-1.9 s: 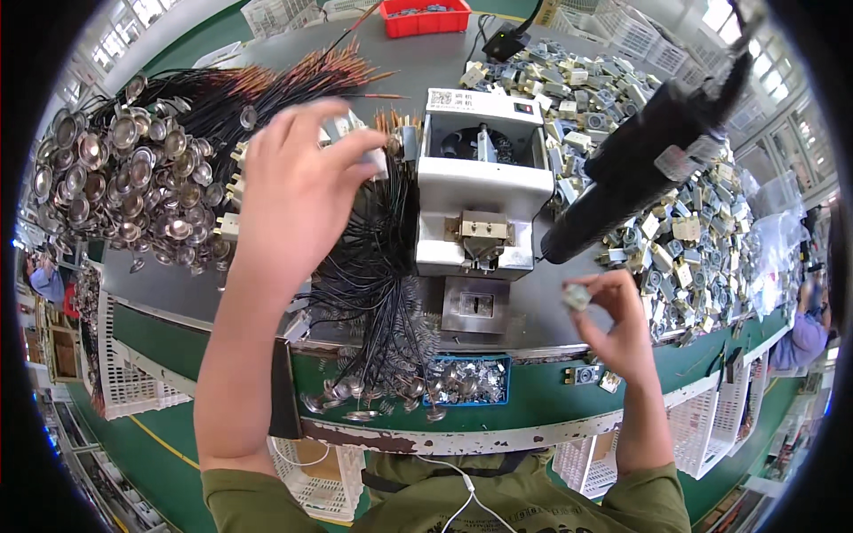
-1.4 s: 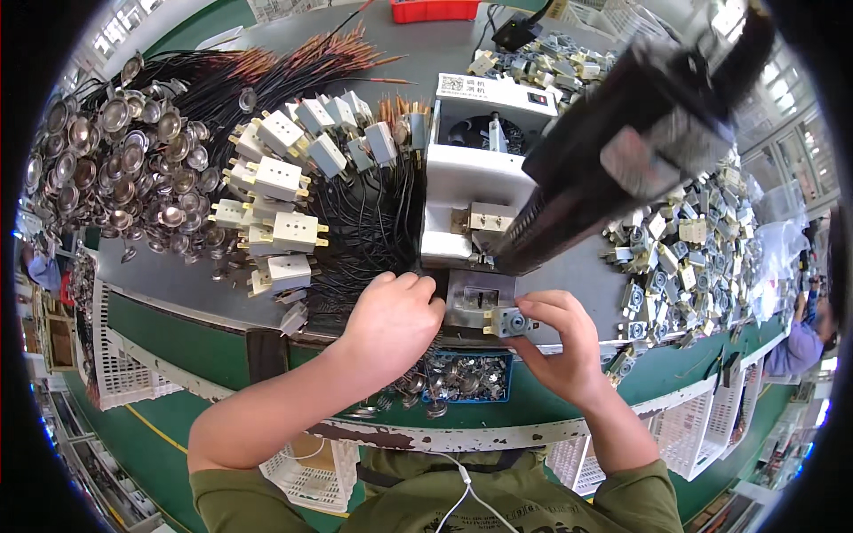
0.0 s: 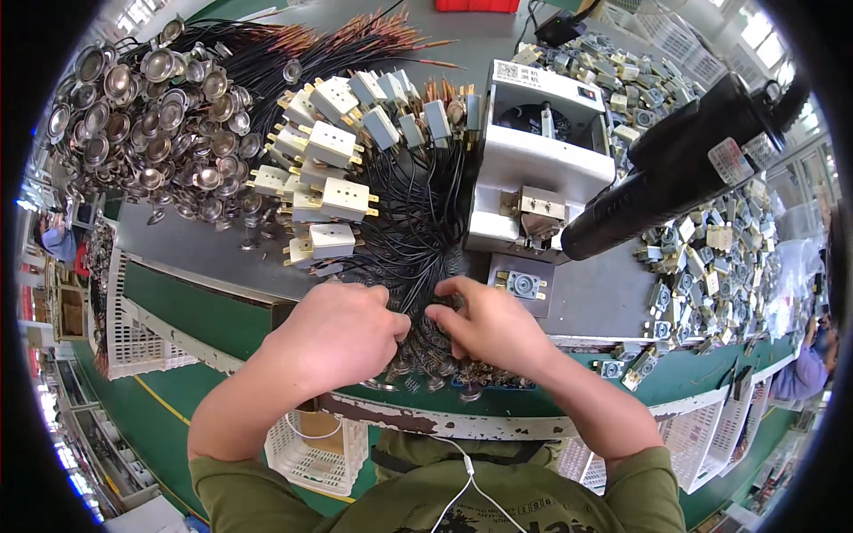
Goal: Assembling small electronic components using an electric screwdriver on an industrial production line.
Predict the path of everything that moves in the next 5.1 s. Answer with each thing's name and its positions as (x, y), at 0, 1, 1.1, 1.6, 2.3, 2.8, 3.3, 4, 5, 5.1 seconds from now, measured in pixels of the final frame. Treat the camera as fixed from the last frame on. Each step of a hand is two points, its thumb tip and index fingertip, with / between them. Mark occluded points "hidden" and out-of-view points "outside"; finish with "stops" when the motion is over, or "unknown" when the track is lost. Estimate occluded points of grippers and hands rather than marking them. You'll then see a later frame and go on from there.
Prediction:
black capillary wire with metal disc: hidden (440, 310) (441, 310) (463, 292) (479, 303) (470, 303) (460, 308) (461, 317) (460, 328) (456, 333)
left hand: (384, 336)/(388, 339) (379, 340)/(382, 339) (379, 339)/(381, 340) (414, 357)/(432, 330) (412, 351)/(423, 333) (407, 362)/(419, 353) (408, 357)/(416, 355) (402, 350)/(407, 349) (405, 398)/(436, 385) (414, 419)/(450, 398)
right hand: (431, 313)/(441, 296) (439, 291)/(440, 294) (442, 289)/(440, 293) (456, 299)/(451, 280) (473, 289)/(461, 274) (468, 294)/(460, 290) (450, 325)/(448, 288) (486, 359)/(465, 292) (462, 309)/(459, 315) (455, 312)/(454, 312)

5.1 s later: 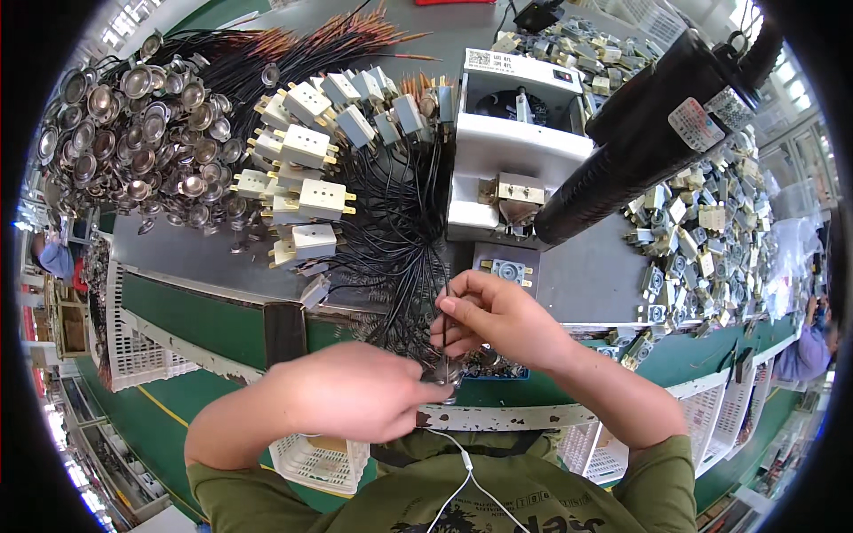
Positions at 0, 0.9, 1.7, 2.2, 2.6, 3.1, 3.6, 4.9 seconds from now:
black capillary wire with metal disc: (445, 324) (485, 309) (533, 324) (536, 300) (535, 288) (516, 297) (518, 304) (510, 277)
left hand: (407, 412)/(443, 390) (486, 286)/(491, 273) (506, 297)/(517, 278) (469, 304)/(498, 291) (484, 308)/(486, 294) (474, 301)/(484, 290) (490, 312)/(472, 299) (489, 288)/(505, 263)
right hand: (443, 302)/(442, 303) (508, 346)/(503, 322) (539, 349)/(546, 314) (544, 303)/(520, 279) (549, 290)/(540, 267) (530, 297)/(515, 287) (521, 322)/(515, 281) (643, 204)/(734, 96)

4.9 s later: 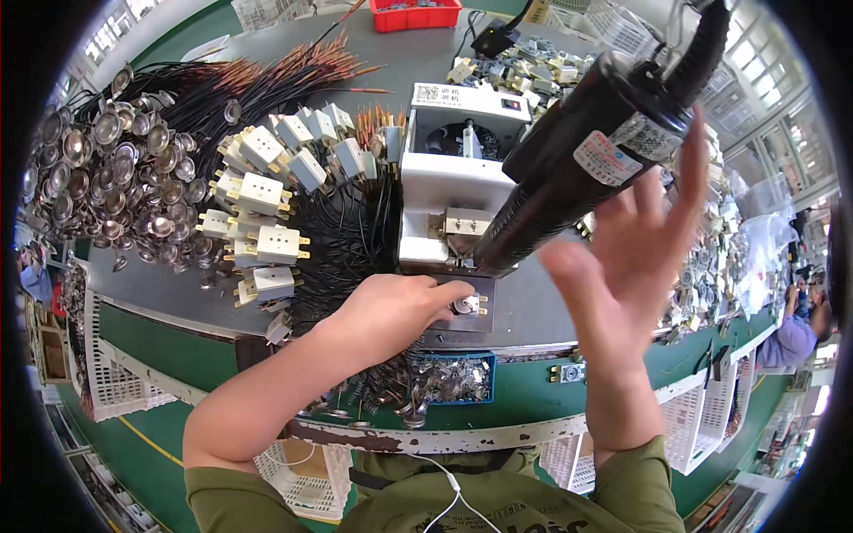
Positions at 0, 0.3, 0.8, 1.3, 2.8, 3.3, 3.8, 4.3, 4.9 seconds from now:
black electric screwdriver: (581, 163) (673, 242) (607, 205) (576, 185) (616, 258) (689, 213) (607, 206) (601, 189) (581, 169)
right hand: (570, 240)/(678, 111) (668, 243)/(723, 97) (562, 161)/(675, 86) (480, 187)/(598, 40) (568, 238)/(690, 152) (698, 133)/(724, 73) (550, 163)/(678, 87) (509, 168)/(646, 43) (472, 160)/(630, 44)

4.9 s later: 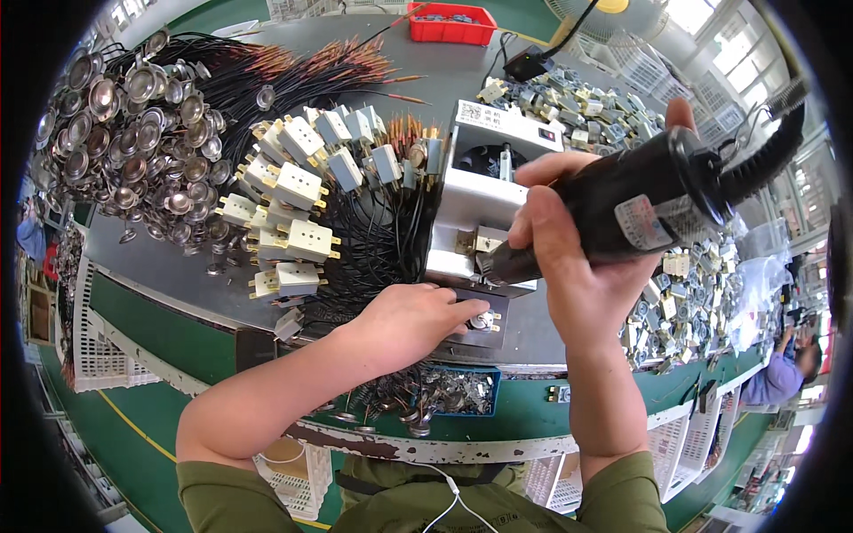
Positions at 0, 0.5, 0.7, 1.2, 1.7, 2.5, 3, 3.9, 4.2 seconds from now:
black electric screwdriver: (616, 207) (622, 282) (613, 282) (609, 300) (645, 300) (641, 249) (607, 204) (631, 291) (588, 280)
left hand: (458, 331)/(474, 307) (458, 329)/(473, 307) (459, 329)/(474, 308) (457, 329)/(472, 308) (464, 347)/(480, 327) (486, 398)/(493, 387) (475, 395)/(483, 384) (458, 331)/(456, 323) (454, 332)/(455, 324)
right hand: (534, 187)/(676, 103) (563, 267)/(691, 187) (551, 269)/(679, 187) (539, 283)/(680, 204) (598, 285)/(711, 185) (624, 216)/(727, 167) (525, 224)/(635, 68) (550, 263)/(705, 180) (510, 267)/(664, 179)

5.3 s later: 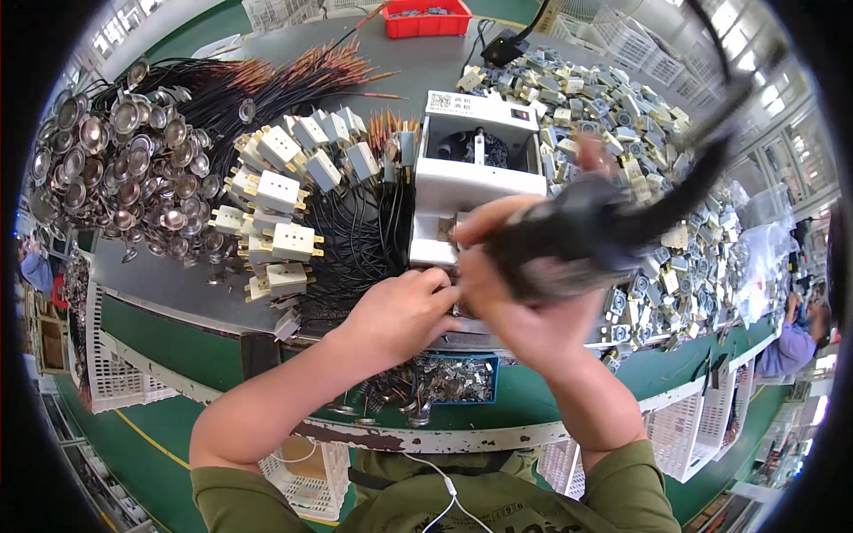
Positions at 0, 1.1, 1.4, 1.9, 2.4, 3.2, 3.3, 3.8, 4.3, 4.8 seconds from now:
black electric screwdriver: (553, 247) (619, 159) stops
grey and cream thermostat body: hidden (369, 212) (390, 188) stops
grey and cream thermostat body: hidden (619, 256) (500, 325) (508, 315) (479, 303) stops
black capillary wire with metal disc: hidden (389, 278) (393, 147) stops
black capillary wire with metal disc: hidden hidden hidden hidden hidden hidden (389, 334) (499, 330) (465, 338) (513, 343)
left hand: (457, 318)/(460, 291) (389, 239)/(395, 225) (415, 300)/(401, 296) (405, 296)/(405, 289) (397, 297)/(395, 289) (399, 294)/(405, 276) (400, 291)/(406, 272) (438, 304)/(441, 289) (459, 314)/(461, 304) (454, 347)/(464, 323)
right hand: (472, 253)/(586, 130) (612, 275)/(614, 243) (502, 355)/(499, 304) (511, 340)/(504, 300) (488, 323)/(484, 291) (434, 392)/(412, 377) (395, 406)/(383, 395) (509, 353)/(513, 335) (478, 369)/(477, 345) (508, 359)/(510, 335)

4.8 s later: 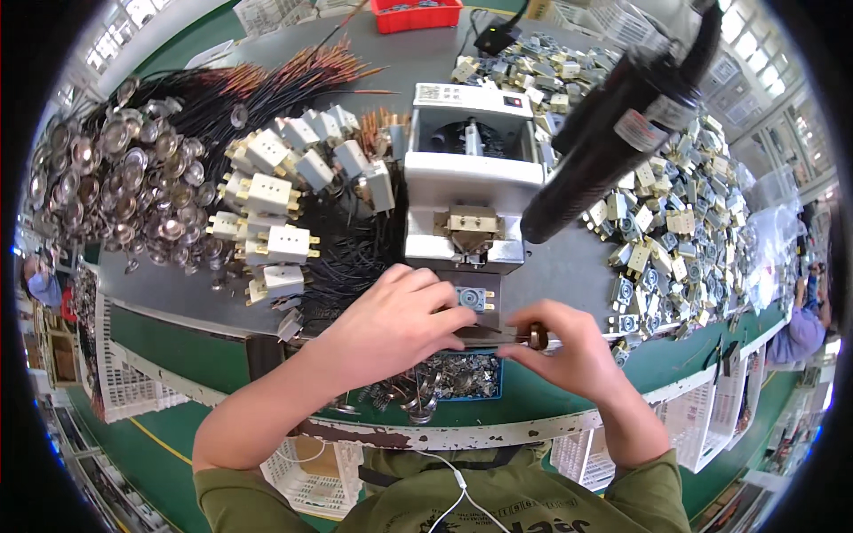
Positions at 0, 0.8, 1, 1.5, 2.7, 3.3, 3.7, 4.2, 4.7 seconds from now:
black electric screwdriver: (609, 140) (609, 140) (609, 140) (609, 140) (680, 219) (601, 198) (590, 197) (577, 206) (576, 181)
black capillary wire with metal disc: (513, 338) (490, 321) (498, 325) (481, 336) (471, 299) stops
left hand: (454, 344)/(462, 319) (436, 327)/(444, 315) (447, 336)/(448, 321) (458, 344)/(445, 327) (455, 314)/(456, 294) (460, 314)/(467, 289) (461, 315)/(465, 290) stops
right hand: (509, 354)/(510, 330) (501, 317)/(488, 305) (500, 335)/(488, 302) (486, 347)/(472, 320) (676, 149)/(739, 70) (534, 169)/(687, 99) (511, 179)/(674, 95) (485, 196)/(654, 76) (490, 179)/(640, 75)

